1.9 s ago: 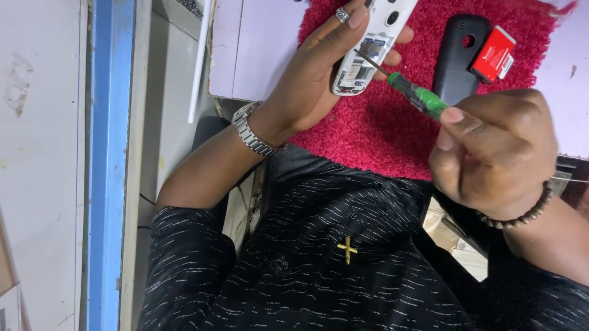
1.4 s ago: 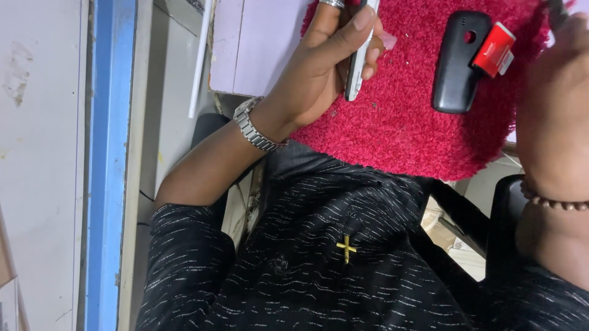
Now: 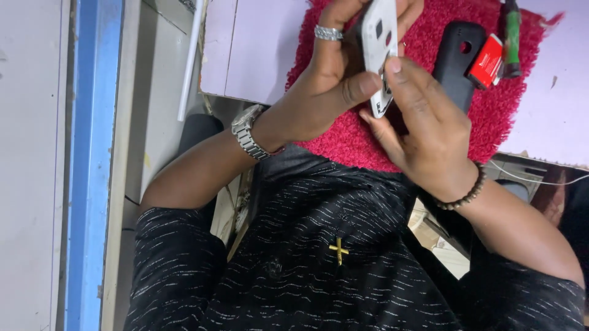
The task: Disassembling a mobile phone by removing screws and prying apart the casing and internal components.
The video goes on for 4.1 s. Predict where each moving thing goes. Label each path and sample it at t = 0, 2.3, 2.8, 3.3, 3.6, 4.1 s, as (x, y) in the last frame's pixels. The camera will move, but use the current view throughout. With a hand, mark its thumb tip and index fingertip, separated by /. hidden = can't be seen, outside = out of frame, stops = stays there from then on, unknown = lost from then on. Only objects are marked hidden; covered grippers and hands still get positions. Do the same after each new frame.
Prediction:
white phone body: (380, 51) (330, 59) (356, 68) (358, 60) (360, 62) (364, 66)
flat grey pry tool: hidden hidden hidden (427, 70) (411, 75) (411, 68)
left hand: (377, 80)/outside (323, 31)/(365, 26) (365, 51)/(386, 18) (369, 55)/(381, 3) (369, 60)/(375, 2) (376, 71)/(384, 15)

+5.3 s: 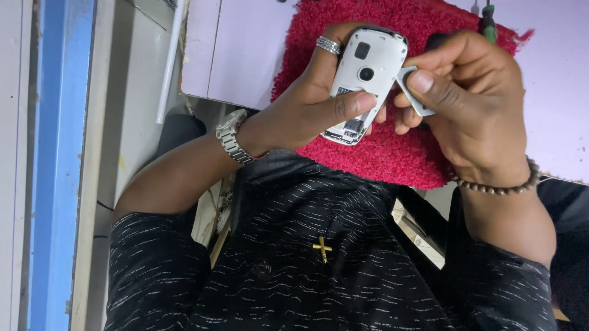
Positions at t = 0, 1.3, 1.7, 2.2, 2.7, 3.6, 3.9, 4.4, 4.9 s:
white phone body: (364, 85) (356, 69) (357, 72) (355, 72) (339, 53) (335, 52) (324, 43) (357, 53) (374, 50)
flat grey pry tool: (414, 92) (385, 91) (385, 96) (391, 106) (370, 91) (364, 91) (394, 80) (418, 91) hidden
left hand: (369, 102)/(376, 37) (365, 82)/(357, 10) (363, 84)/(360, 11) (361, 83)/(356, 9) (350, 64)/(338, 2) (340, 51)/outside (295, 27)/(335, 9) (346, 93)/(336, 5) (366, 94)/(335, 2)
right hand: (409, 77)/(411, 71) (390, 93)/(399, 96) (385, 96)/(391, 90) (385, 91)/(386, 87) (369, 101)/(382, 96) (364, 95)/(374, 90) (397, 85)/(401, 77) (365, 102)/(396, 53) (377, 99)/(415, 48)

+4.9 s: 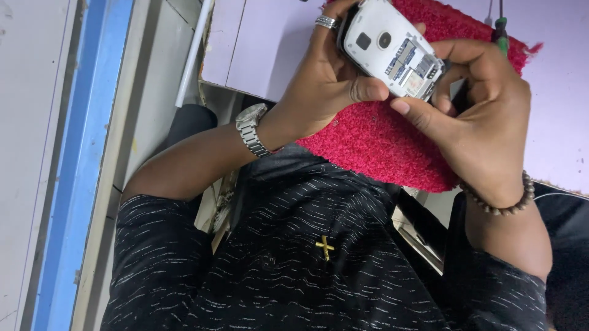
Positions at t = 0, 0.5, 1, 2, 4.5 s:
white phone body: (394, 52) (389, 53) (392, 54) (435, 43) (375, 112)
left hand: (382, 93)/(360, 4) (380, 92)/(363, 4) (379, 87)/(358, 4) (372, 76)/(374, 52) unknown
right hand: (393, 99)/(433, 52) (394, 103)/(429, 58) (393, 106)/(439, 55) (457, 56)/(462, 62) (359, 152)/(400, 122)

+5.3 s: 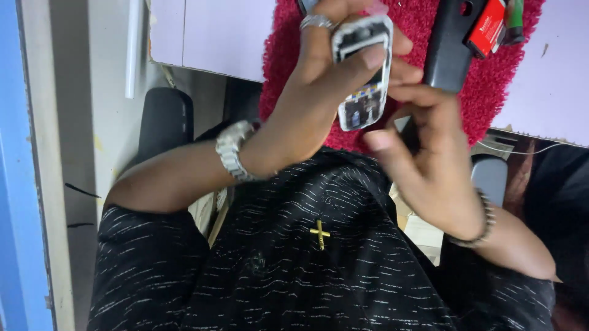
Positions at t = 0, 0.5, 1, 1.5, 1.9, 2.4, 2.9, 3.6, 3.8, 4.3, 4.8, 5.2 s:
white phone body: (363, 74) (370, 83) (362, 80) (360, 81) (354, 75) (355, 78) (355, 80) stops
flat grey pry tool: hidden (413, 102) (388, 99) (394, 102) hidden hidden hidden (399, 131) (390, 136) (377, 138) (375, 139) hidden
left hand: (372, 52)/(376, 16) (391, 27)/(417, 40) (382, 16)/(400, 60) (372, 18)/(395, 41) (367, 14)/(391, 60) (373, 19)/(392, 62) (382, 56)/(396, 71) (382, 50)/(396, 73) (380, 37)/(391, 70) (377, 45)/(389, 69) (379, 48)/(389, 67) (382, 57)/(391, 66)
right hand: (372, 139)/(403, 97) (420, 106)/(430, 94) (405, 98)/(416, 92) (409, 101)/(409, 108) (373, 148)/(360, 130) (370, 132)/(358, 108) (399, 125)/(365, 104) (405, 121)/(403, 101) (394, 123)/(391, 114) (386, 126)/(371, 119) (387, 120)/(365, 119) (388, 120)/(361, 117)

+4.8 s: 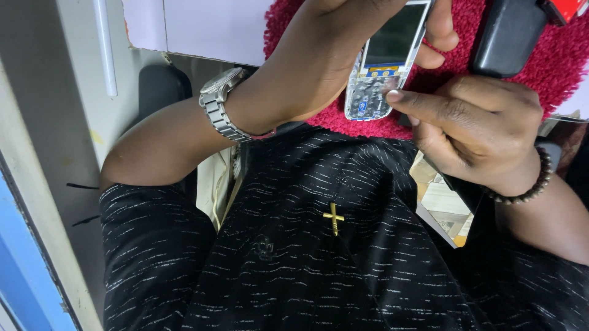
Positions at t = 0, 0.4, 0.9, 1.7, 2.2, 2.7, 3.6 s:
white phone body: (386, 60) (386, 59) (383, 62) (384, 59) (386, 64) (386, 71) (384, 73)
flat grey pry tool: (405, 120) hidden hidden hidden (436, 91) (411, 82) (407, 84)
left hand: (430, 12)/(439, 37) (432, 24)/(442, 35) (429, 18)/(435, 49) outside/(436, 37) outside/(431, 42) outside/(440, 40) (415, 4)/(434, 35)
right hand: (423, 97)/(395, 96) (424, 98)/(390, 94) (400, 129)/(386, 103) (394, 120)/(386, 88) (441, 102)/(460, 72) (435, 88)/(440, 76) (428, 78)/(429, 74)

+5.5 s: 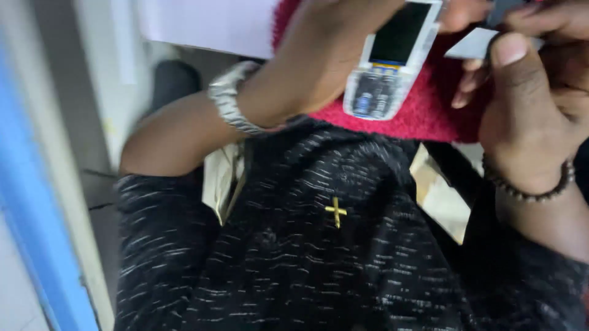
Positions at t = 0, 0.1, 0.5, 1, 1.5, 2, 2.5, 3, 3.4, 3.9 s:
white phone body: hidden (404, 52) (399, 23) outside outside (476, 8) (408, 34) (411, 30) (410, 41) (418, 36)
flat grey pry tool: (477, 45) (450, 49) (429, 63) (493, 48) (484, 49) (484, 55) (445, 54) (443, 75) (442, 69) (434, 67)
right hand: (494, 56)/(503, 46) (486, 43)/(476, 46) (407, 80)/(398, 47) (474, 58)/(471, 31) (466, 57)/(465, 31) (458, 63)/(460, 39) (463, 74)/(452, 57) (442, 88)/(459, 70) (453, 78)/(464, 68) (473, 79)/(455, 71)

